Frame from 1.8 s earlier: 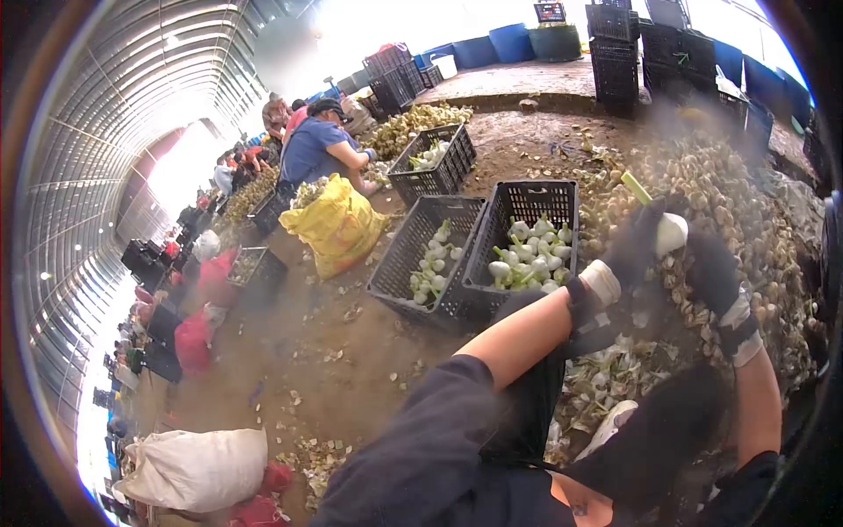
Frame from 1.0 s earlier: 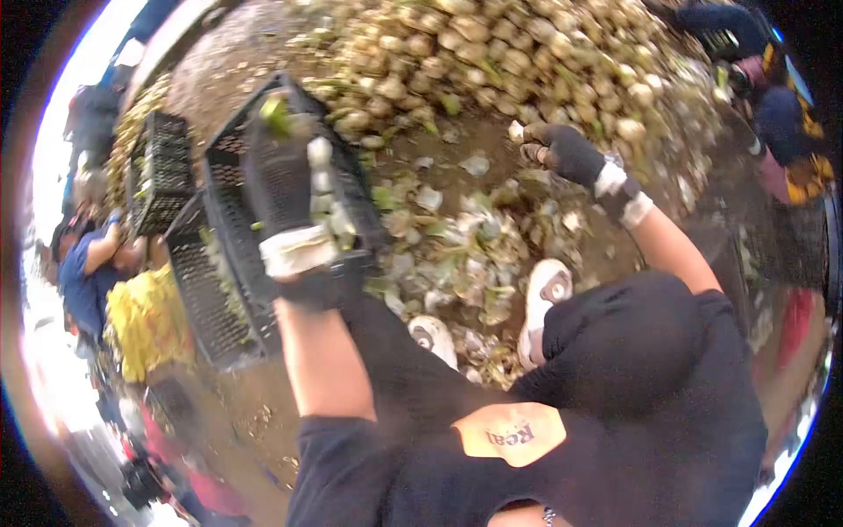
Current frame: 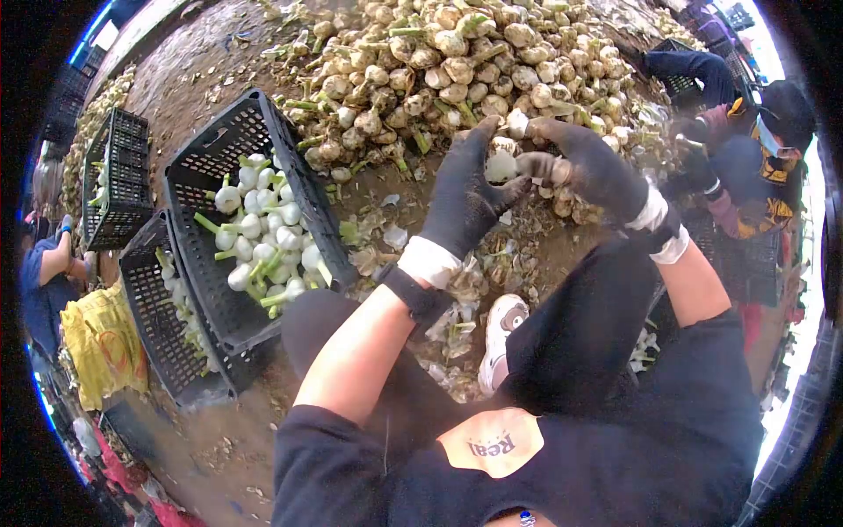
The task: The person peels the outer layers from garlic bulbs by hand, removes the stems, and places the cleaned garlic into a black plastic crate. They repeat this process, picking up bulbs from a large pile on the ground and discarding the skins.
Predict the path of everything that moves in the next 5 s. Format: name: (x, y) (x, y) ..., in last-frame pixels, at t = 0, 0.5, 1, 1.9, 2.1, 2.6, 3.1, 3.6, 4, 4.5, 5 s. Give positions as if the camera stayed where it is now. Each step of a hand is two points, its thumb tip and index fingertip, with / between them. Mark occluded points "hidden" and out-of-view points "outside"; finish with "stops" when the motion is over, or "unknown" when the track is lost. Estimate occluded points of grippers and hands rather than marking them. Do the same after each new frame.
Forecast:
garlic bulb with green stem: (501, 166) (461, 172) (434, 189) (450, 163) (462, 170) (458, 175) (457, 172) (455, 202) (424, 183) (429, 187) (449, 199)
left hand: (512, 175)/(490, 120) (472, 191)/(449, 126) (447, 205)/(418, 137) (464, 192)/(410, 113) (469, 197)/(432, 111) (447, 166)/(419, 126) (473, 191)/(465, 161) (455, 237)/(438, 160) (434, 206)/(406, 157) (449, 197)/(395, 139) (440, 228)/(422, 153)
right hand: (520, 162)/(511, 139) (484, 171)/(479, 154) (450, 186)/(449, 161) (474, 163)/(457, 159) (484, 156)/(471, 166) (490, 169)/(471, 174) (468, 185)/(455, 170) (503, 164)/(492, 148) (483, 199)/(480, 159) (470, 205)/(471, 178) (500, 189)/(477, 187)

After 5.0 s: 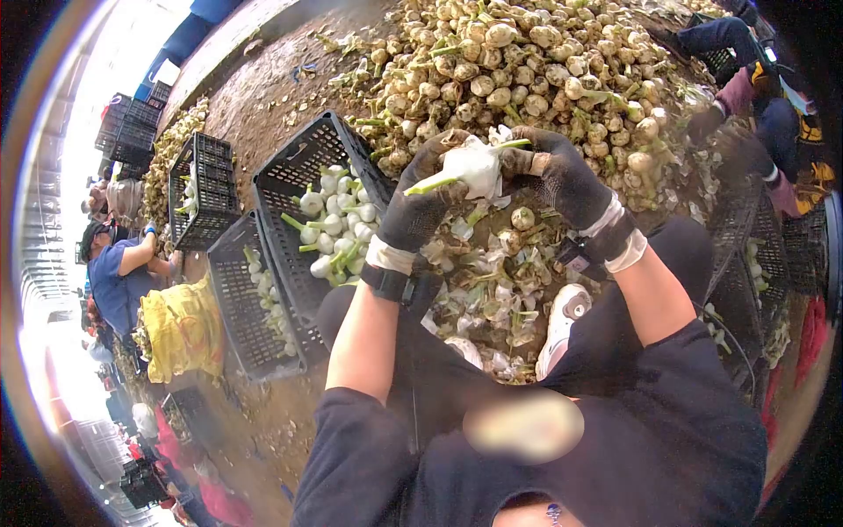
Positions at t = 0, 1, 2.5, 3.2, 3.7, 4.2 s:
garlic bulb with green stem: hidden hidden hidden (468, 170) (464, 178) (453, 184)
left hand: (460, 188)/(447, 137) (460, 169)/(445, 146) (461, 139)/(440, 113) (475, 187)/(443, 150) (484, 190)/(449, 156) (443, 178)/(457, 169)
right hand: (504, 153)/(490, 156) (470, 167)/(480, 164) (555, 70)/(550, 59) (458, 163)/(451, 167) (468, 171)/(464, 169) (476, 182)/(467, 167)

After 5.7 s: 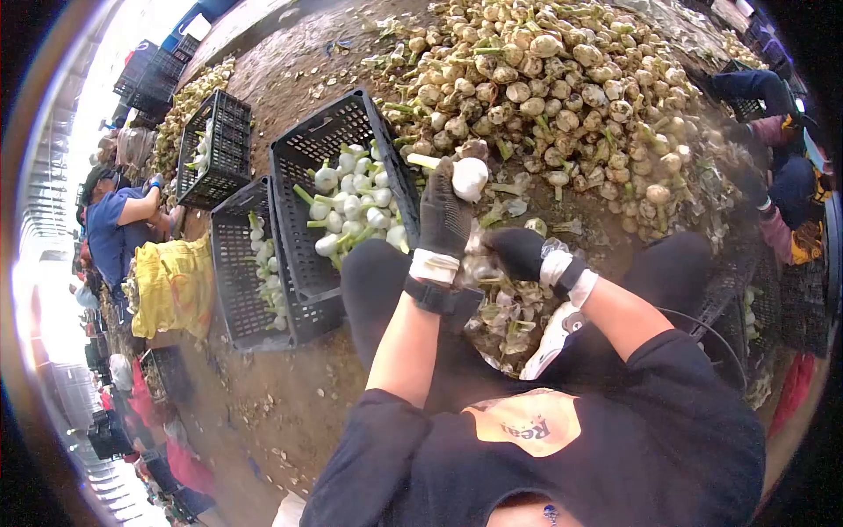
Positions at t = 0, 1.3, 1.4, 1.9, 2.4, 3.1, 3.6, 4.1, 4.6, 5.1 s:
garlic bulb with green stem: hidden (528, 113) (512, 125) (494, 167) (496, 164) (497, 169) (499, 159) (494, 185) (437, 172) (452, 170)
left hand: (460, 170)/(459, 156) (445, 149)/(438, 132) (474, 163)/(445, 133) (514, 187)/(468, 133) (502, 172)/(478, 133) (478, 159)/(484, 141) (450, 156)/(492, 162) (491, 170)/(475, 144) (453, 185)/(422, 144) (435, 159)/(441, 151)
right hand: (494, 237)/(479, 228) (540, 120)/(543, 114) (537, 120)/(534, 110) (494, 154)/(496, 152) (515, 147)/(503, 150) (513, 157)/(506, 163) (523, 155)/(521, 144) (525, 173)/(516, 158) (509, 223)/(505, 203) (500, 168)/(497, 162)

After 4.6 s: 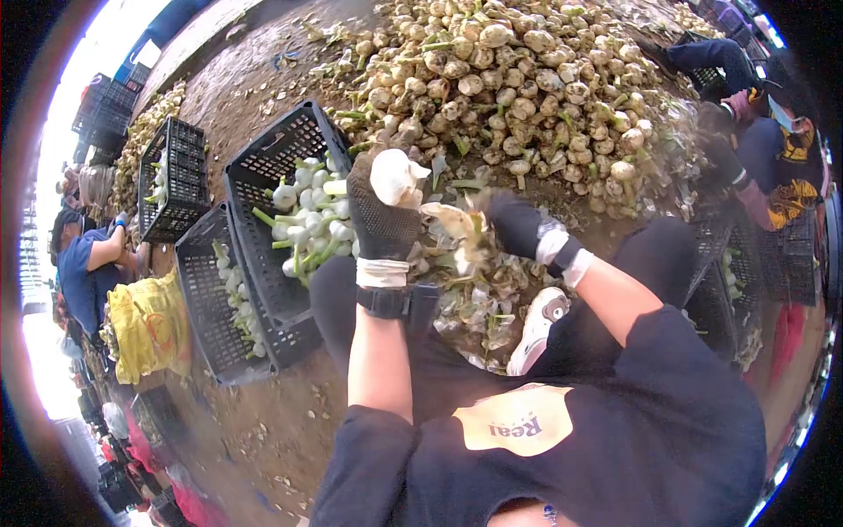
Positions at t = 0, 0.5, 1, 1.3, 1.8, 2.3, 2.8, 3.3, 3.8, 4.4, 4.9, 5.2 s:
garlic bulb with green stem: (395, 177) (411, 173) (390, 183) (289, 206) hidden hidden hidden hidden hidden hidden hidden hidden
garlic bulb with green stem: (501, 221) (501, 221) (501, 221) (499, 219) (445, 164) (463, 171) (446, 172) (449, 180) (445, 175) (411, 165) (295, 174) hidden
left hand: (413, 188)/(377, 149) (392, 163)/(398, 154) (334, 170)/(366, 156) (309, 171)/(351, 144) (454, 183)/(429, 140) (479, 186)/(438, 138) (449, 168)/(445, 156) (456, 196)/(431, 158) (458, 178)/(435, 154) (416, 177)/(395, 149) (280, 184)/(320, 153) (355, 157)/(372, 143)
right hand: (475, 219)/(469, 200) (461, 165)/(457, 159) (470, 150)/(454, 150) (490, 216)/(494, 194) (465, 164)/(451, 154) (468, 161)/(469, 165) (474, 168)/(467, 150) (487, 164)/(480, 137) (468, 176)/(473, 156) (440, 205)/(437, 193) (473, 199)/(471, 174) (486, 249)/(478, 239)

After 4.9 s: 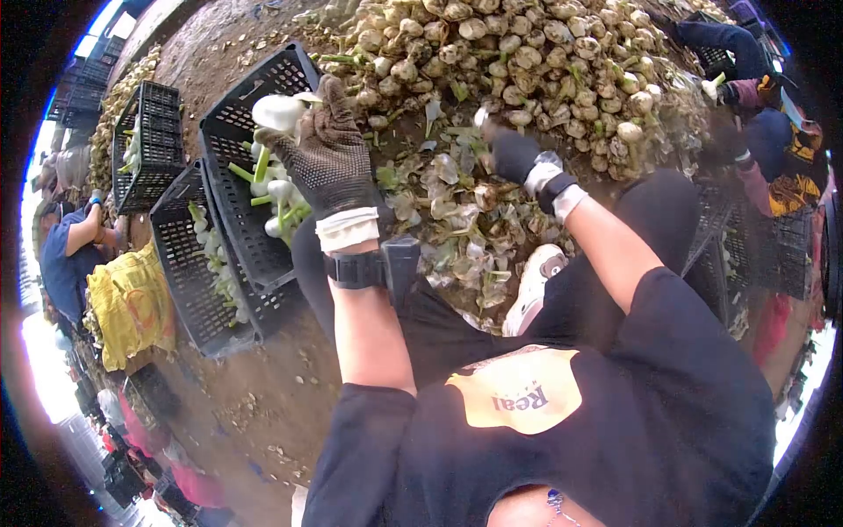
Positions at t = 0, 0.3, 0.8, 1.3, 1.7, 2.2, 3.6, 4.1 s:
garlic bulb with green stem: (485, 195) (482, 200) (447, 111) (464, 112) (454, 101) (374, 90) (485, 116) (467, 96)
left hand: (258, 128)/(306, 92) (349, 93)/(368, 79) (454, 142)/(427, 96) (460, 119)/(436, 84) (488, 121)/(443, 73) (357, 105)/(369, 82) (465, 116)/(462, 90) (452, 109)/(436, 80)
right hand: (475, 147)/(474, 120) (484, 202)/(476, 191) (452, 127)/(457, 103) (468, 109)/(480, 102) (496, 105)/(504, 106) (514, 117)/(510, 104) (507, 103)/(507, 98) (478, 121)/(469, 128)

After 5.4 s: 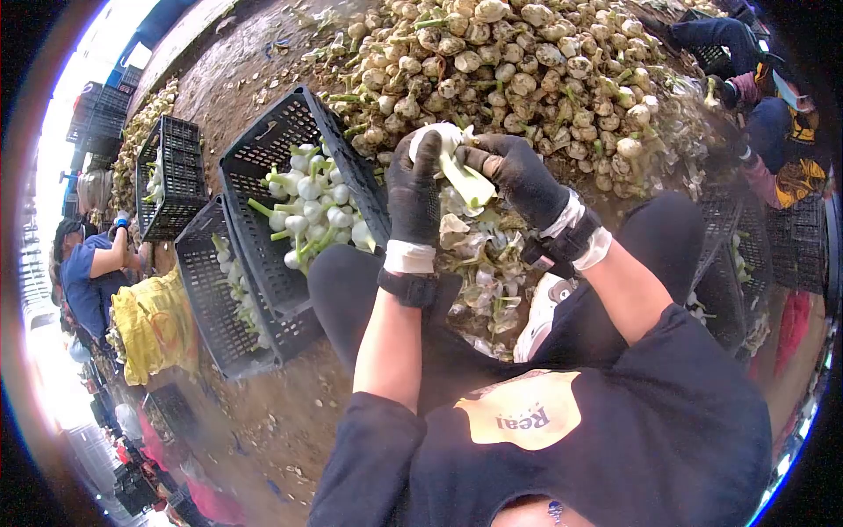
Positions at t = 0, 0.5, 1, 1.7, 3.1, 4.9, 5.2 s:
garlic bulb with green stem: (437, 145) (398, 142) (454, 150) (312, 164) hidden hidden hidden
garlic bulb with green stem: hidden hidden hidden hidden (462, 111) (461, 159) (464, 160)
left hand: (436, 140)/(432, 131) (375, 147)/(392, 135) (429, 151)/(436, 136) (328, 169)/(334, 148) (450, 147)/(430, 128) (460, 156)/(445, 141) (441, 145)/(456, 140)
right hand: (458, 156)/(450, 164) (505, 129)/(497, 108) (474, 134)/(466, 119) (461, 193)/(467, 187) (458, 117)/(467, 88) (501, 153)/(484, 146) (499, 142)/(485, 133)

